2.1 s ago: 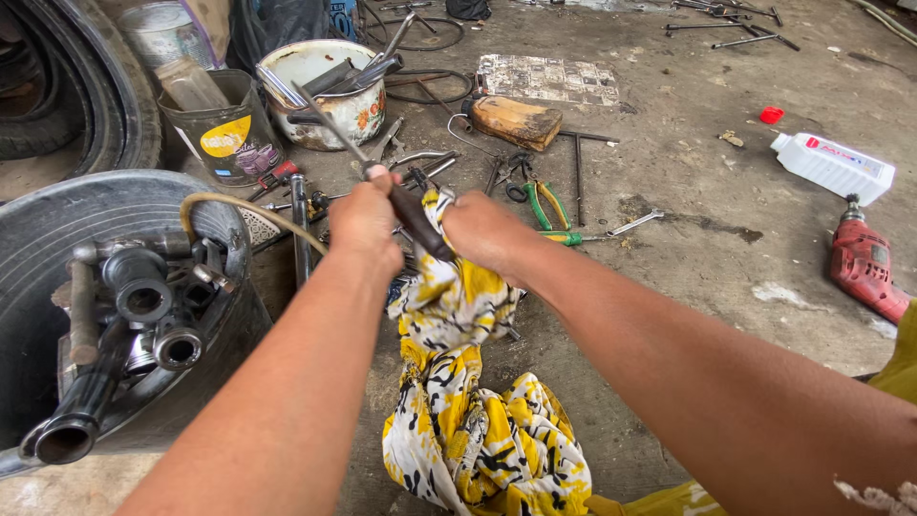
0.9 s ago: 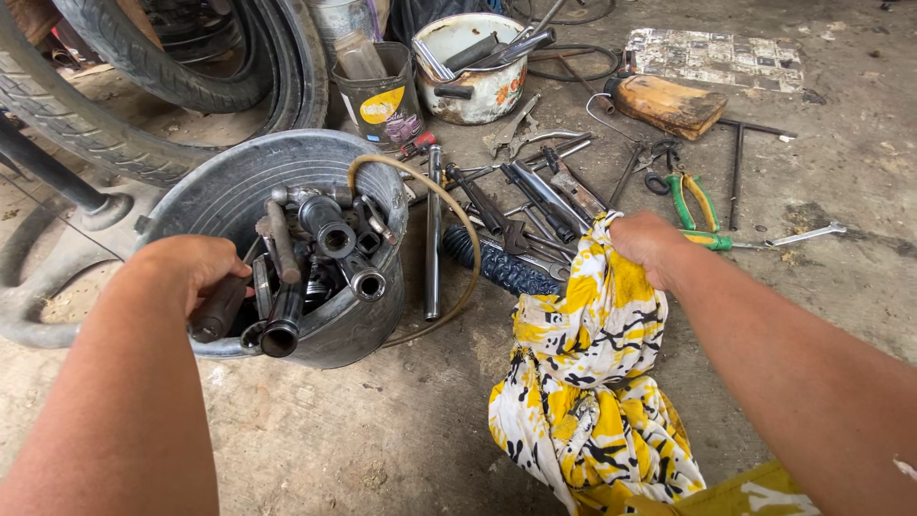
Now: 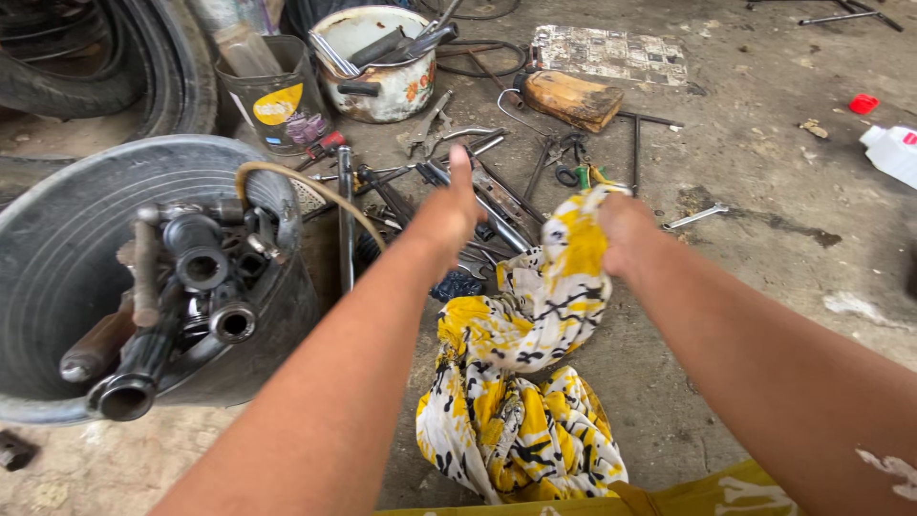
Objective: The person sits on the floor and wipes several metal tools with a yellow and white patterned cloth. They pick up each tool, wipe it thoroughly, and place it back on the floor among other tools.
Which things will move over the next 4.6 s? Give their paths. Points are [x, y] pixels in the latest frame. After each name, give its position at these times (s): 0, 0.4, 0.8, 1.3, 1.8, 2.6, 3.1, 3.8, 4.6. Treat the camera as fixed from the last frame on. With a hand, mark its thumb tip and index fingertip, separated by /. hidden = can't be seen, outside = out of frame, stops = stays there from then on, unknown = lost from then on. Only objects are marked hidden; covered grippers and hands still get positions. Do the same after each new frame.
yellow and white patterned cloth: [509, 358] [515, 360] [524, 349] [516, 348] [507, 357] [498, 370] [518, 375] [494, 357] [522, 402]
black adjustable wrench: [400, 206] [400, 206] [400, 206] [449, 180] [492, 163] [492, 257] [514, 250] [511, 244] [499, 197]
left hand: [458, 150]/[484, 214] [459, 192]/[457, 239] [445, 206]/[442, 251] [477, 289]/[489, 298] [472, 252]/[495, 248] [444, 239]/[444, 236] [484, 238]/[505, 235] [427, 221]/[434, 213] [490, 313]/[504, 311]
right hand: [597, 200]/[566, 201] [475, 224]/[467, 236] [456, 219]/[459, 227] [487, 216]/[474, 213] [513, 171]/[500, 179] [494, 256]/[486, 258] [509, 247]/[515, 257] [552, 238]/[529, 238] [520, 293]/[511, 303]

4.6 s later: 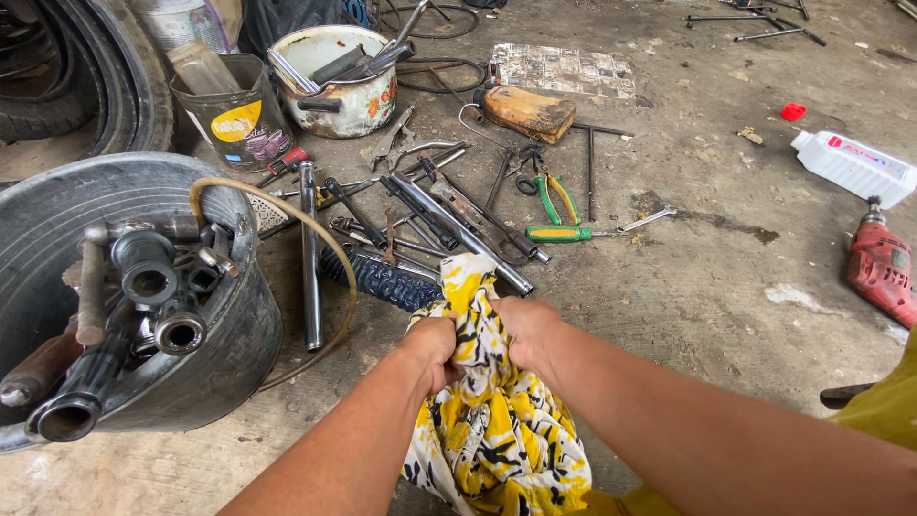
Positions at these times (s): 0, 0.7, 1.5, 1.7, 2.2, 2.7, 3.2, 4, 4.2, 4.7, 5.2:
yellow and white patterned cloth: [490, 409] [476, 373] [476, 363] [470, 372] [492, 375] [467, 375] [466, 371] [459, 377] [457, 386] [464, 365] [483, 361]
black adjustable wrench: [447, 194] [431, 142] [383, 138] [469, 183] [527, 276] [459, 231] [454, 225] [429, 243] [402, 218] [418, 204] [245, 123]
left hand: [457, 320]/[471, 318] [432, 163]/[426, 193] [405, 187]/[401, 203] [462, 220]/[455, 226] [534, 274]/[535, 288] [475, 227]/[484, 238] [469, 226]/[476, 237] [401, 172]/[385, 190] [365, 147]/[355, 168] [356, 155]/[364, 181] [142, 95]/[175, 108]
right hand: [485, 299]/[477, 309] [497, 210]/[491, 193] [554, 195]/[543, 186] [484, 210]/[480, 194] [591, 188]/[587, 191] [487, 193]/[479, 193] [472, 201]/[475, 194] [446, 234]/[443, 227] [443, 235]/[440, 233] [480, 206]/[487, 195] [521, 220]/[506, 225]

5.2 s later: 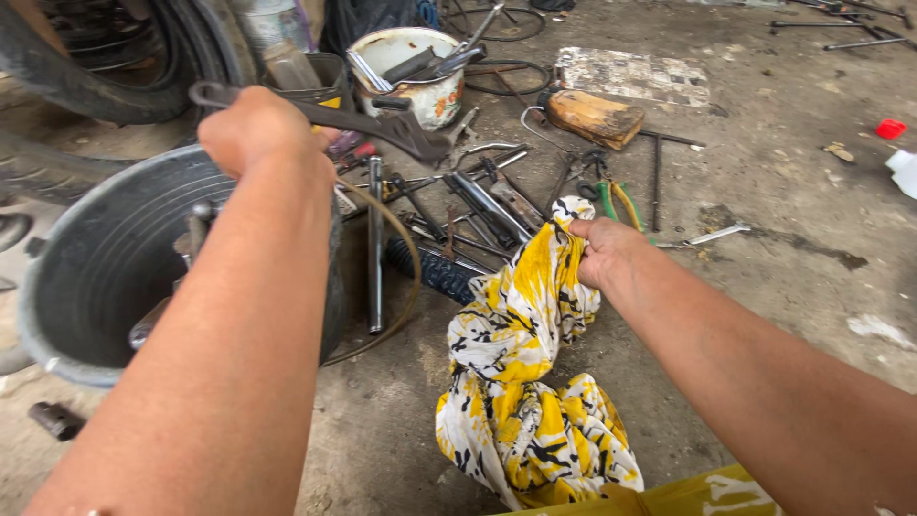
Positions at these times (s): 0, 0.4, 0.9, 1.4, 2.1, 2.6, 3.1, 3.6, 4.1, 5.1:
yellow and white patterned cloth: [523, 358] [527, 375] [530, 385] [527, 385] [532, 377] [540, 367] [543, 372] [531, 356] [526, 366] [512, 356]
black adjustable wrench: [330, 118] [155, 181] outside hidden hidden hidden hidden hidden hidden hidden
long dark metal rod with knob head: [519, 193] [519, 193] [519, 193] [519, 193] [519, 193] [519, 193] [519, 193] [496, 195] [493, 192] [517, 153]
left hand: [248, 90]/[271, 102] [39, 181]/[34, 200] [53, 249]/outside [195, 80]/[63, 26] [507, 237]/[498, 252] [527, 276]/[501, 303] [515, 280]/[495, 299] [517, 283]/[500, 296] [490, 262]/[490, 268] [464, 168]/[484, 208]
right hand: [570, 222]/[555, 226] [551, 245]/[538, 249] [552, 254]/[539, 258] [583, 256]/[550, 257] [660, 258]/[627, 264] [556, 213]/[540, 224] [528, 262]/[537, 252] [512, 215]/[527, 199] [523, 241]/[516, 242] [524, 194]/[504, 198]

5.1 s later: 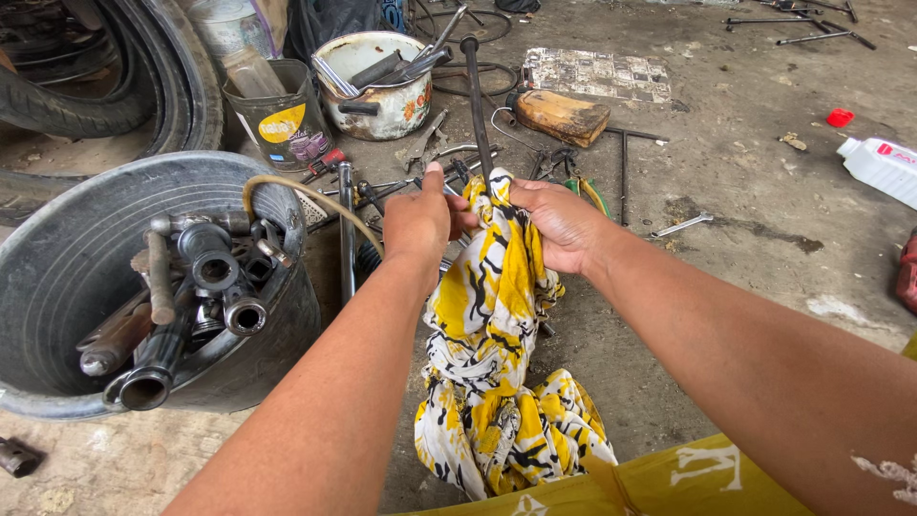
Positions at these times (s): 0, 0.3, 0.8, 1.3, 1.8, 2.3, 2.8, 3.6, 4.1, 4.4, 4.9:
yellow and white patterned cloth: [494, 351] [489, 348] [493, 358] [495, 345] [497, 342] [494, 342] [507, 328] [498, 353] [501, 322] [502, 339] [494, 336]
long dark metal rod with knob head: [483, 146] [466, 155] [429, 183] [501, 194] [531, 171] [509, 146] [549, 173] [504, 184] [517, 178] [494, 174] [482, 151]
left hand: [438, 165]/[460, 205] [448, 150]/[458, 167] [439, 200]/[431, 205] [470, 193]/[475, 213] [434, 192]/[465, 245] [488, 215]/[497, 237] [503, 246]/[515, 260] [496, 230]/[510, 243] [497, 257]/[511, 268] [486, 244]/[499, 262] [508, 231]/[519, 248]
right hand: [498, 190]/[480, 194] [485, 194]/[466, 201] [501, 211]/[479, 214] [516, 169]/[504, 170] [557, 146]/[540, 145] [499, 171]/[486, 179] [607, 91]/[589, 98] [512, 167]/[501, 182] [531, 96]/[514, 103] [500, 139]/[482, 152] [490, 192]/[476, 192]

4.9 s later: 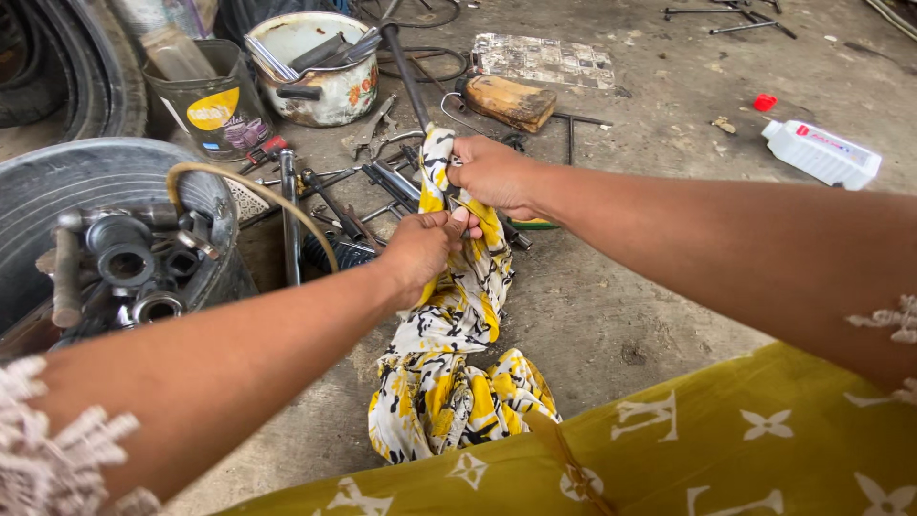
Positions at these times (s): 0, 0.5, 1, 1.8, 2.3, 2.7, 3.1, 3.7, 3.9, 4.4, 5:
yellow and white patterned cloth: [456, 322] [462, 318] [453, 338] [464, 325] [449, 334] [445, 330] [442, 342] [470, 342] [468, 346] [476, 349] [495, 352]
long dark metal rod with knob head: [427, 129] [465, 180] [394, 175] [468, 185] [404, 167] [411, 159] [366, 169] [132, 208] [139, 202] [156, 211] [180, 225]
left hand: [466, 216]/[478, 233] [495, 274]/[506, 296] [438, 253]/[452, 268] [464, 230]/[475, 244] [426, 224]/[433, 240] [375, 140]/[379, 158] [360, 137]/[369, 150] [135, 180]/[137, 179] [165, 179]/[154, 183] [308, 44]/[311, 42] [421, 218]/[407, 254]
right hand: [446, 176]/[432, 176] [458, 128]/[445, 135] [414, 212]/[403, 218] [483, 132]/[466, 141] [416, 204]/[407, 206] [436, 197]/[418, 191] [410, 223]/[395, 228] [486, 204]/[465, 218] [482, 220]/[466, 234] [538, 214]/[529, 227] [453, 245]/[457, 241]

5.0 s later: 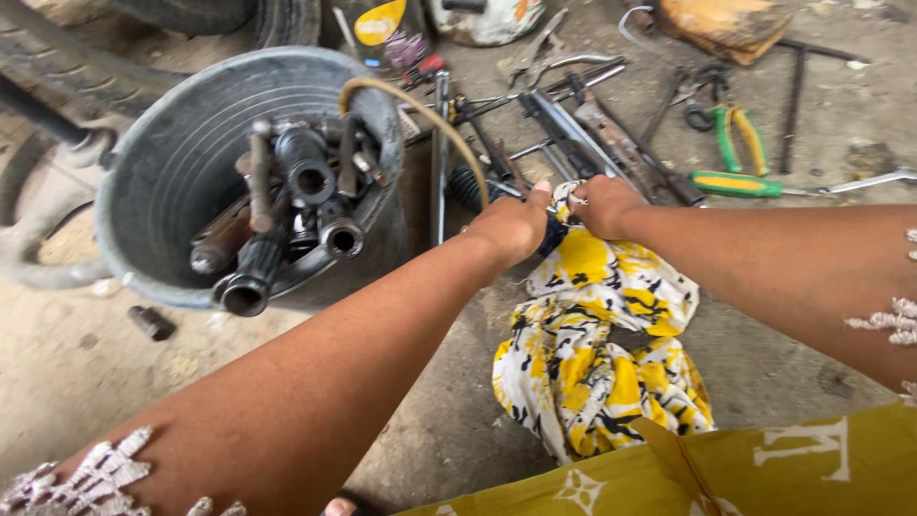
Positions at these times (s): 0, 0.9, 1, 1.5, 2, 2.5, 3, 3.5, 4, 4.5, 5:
yellow and white patterned cloth: [599, 337] [582, 324] [580, 321] [574, 309] [560, 334] [557, 335] [567, 317] [582, 320] [572, 316] [575, 316] [562, 332]
thin metal rod with bent tip: [559, 168] [559, 154] [559, 153] [559, 146] [544, 97] [527, 56] [478, 129] [621, 173] [614, 162] [687, 188] [612, 138]
left hand: [546, 182]/[520, 219] [571, 188]/[558, 227] [573, 193]/[562, 223] [550, 179]/[562, 200] [512, 144]/[501, 176] [553, 122]/[545, 151] [491, 129]/[501, 162] [630, 177]/[626, 210] [613, 175]/[616, 206] [656, 235]/[643, 273] [612, 150]/[620, 187]
right hand: [573, 209]/[578, 204] [582, 156]/[570, 148] [587, 160]/[576, 152] [601, 104]/[592, 108] [594, 182]/[579, 172] [577, 183]/[567, 160] [643, 135]/[620, 123] [660, 106]/[649, 114] [645, 107]/[617, 120] [768, 74]/[722, 71] [639, 98]/[606, 111]

